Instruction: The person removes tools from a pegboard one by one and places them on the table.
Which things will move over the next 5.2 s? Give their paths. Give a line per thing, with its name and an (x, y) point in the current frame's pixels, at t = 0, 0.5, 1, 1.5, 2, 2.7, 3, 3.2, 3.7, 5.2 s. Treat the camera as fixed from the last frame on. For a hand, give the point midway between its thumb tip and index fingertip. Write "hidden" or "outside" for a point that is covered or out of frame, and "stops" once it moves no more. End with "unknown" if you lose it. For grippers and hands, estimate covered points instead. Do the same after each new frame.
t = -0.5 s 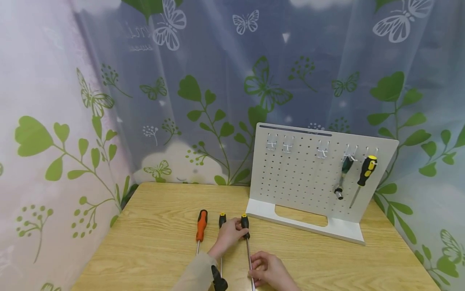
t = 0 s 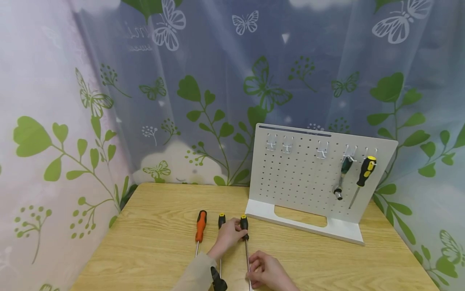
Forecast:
left hand: (243, 222) (242, 223) (242, 223) (242, 220) (243, 202) (260, 187) (267, 184) (273, 181) (287, 176) (322, 170)
right hand: (246, 264) (243, 263) (245, 264) (247, 259) (263, 234) (303, 212) (321, 207) (330, 202) (338, 189) (336, 184)

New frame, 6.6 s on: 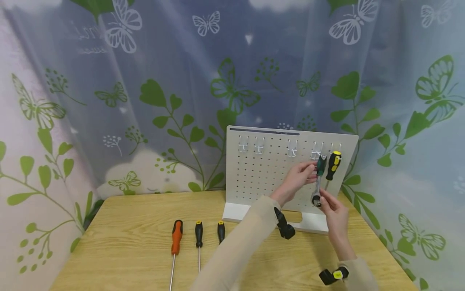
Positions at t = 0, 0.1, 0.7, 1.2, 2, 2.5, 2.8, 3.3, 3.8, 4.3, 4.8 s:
green-handled ratchet wrench: (319, 179) (320, 180) (310, 188) (289, 203) (264, 222) (252, 231) (248, 235) (247, 237) (248, 243) stops
left hand: (312, 163) (313, 163) (302, 172) (283, 186) (259, 205) (249, 214) (245, 218) (242, 220) (244, 226) stops
right hand: (316, 190) (317, 191) (309, 199) (290, 211) (265, 230) (254, 240) (250, 244) (249, 246) (249, 251) stops

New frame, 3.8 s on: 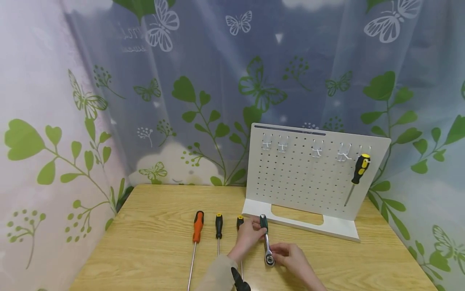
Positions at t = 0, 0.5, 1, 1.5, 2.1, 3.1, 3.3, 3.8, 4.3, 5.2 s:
left hand: (263, 223) (263, 225) (262, 226) (263, 227) (263, 227) (262, 227) (262, 226) (258, 208) (261, 190) (292, 169)
right hand: (268, 247) (268, 250) (268, 250) (269, 250) (269, 250) (270, 250) (271, 248) (283, 234) (309, 216) (351, 188)

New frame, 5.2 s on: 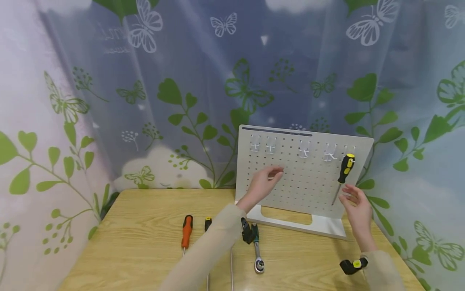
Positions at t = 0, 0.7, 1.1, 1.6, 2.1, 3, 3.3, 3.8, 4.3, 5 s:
thick black-and-yellow flathead screwdriver: (343, 178) (343, 178) (344, 179) (345, 180) (347, 181) (350, 184) (350, 185) (337, 187) (313, 199) (292, 218)
left hand: (280, 170) (305, 168) (322, 171) (336, 164) (338, 165) (340, 167) (339, 167) (326, 168) (304, 181) (286, 201)
right hand: (337, 187) (331, 186) (333, 190) (336, 191) (338, 193) (340, 196) (340, 196) (329, 200) (308, 209) (291, 228)

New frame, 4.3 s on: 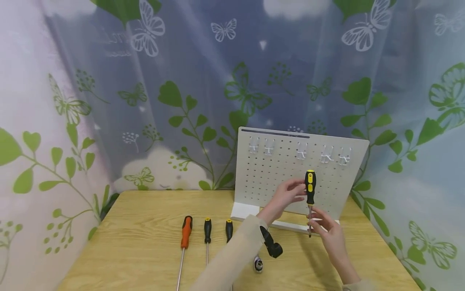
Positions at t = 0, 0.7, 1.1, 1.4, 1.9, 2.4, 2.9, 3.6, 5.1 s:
thick black-and-yellow flathead screwdriver: (310, 199) (290, 218) (283, 230) (283, 237) (282, 245) (283, 251) stops
left hand: (302, 181) (284, 202) (277, 214) (275, 220) (275, 228) (276, 234) (276, 237) (275, 235) (271, 232)
right hand: (306, 210) (289, 229) (284, 242) (283, 250) (282, 260) (285, 265) (284, 264) (282, 263) (285, 253)

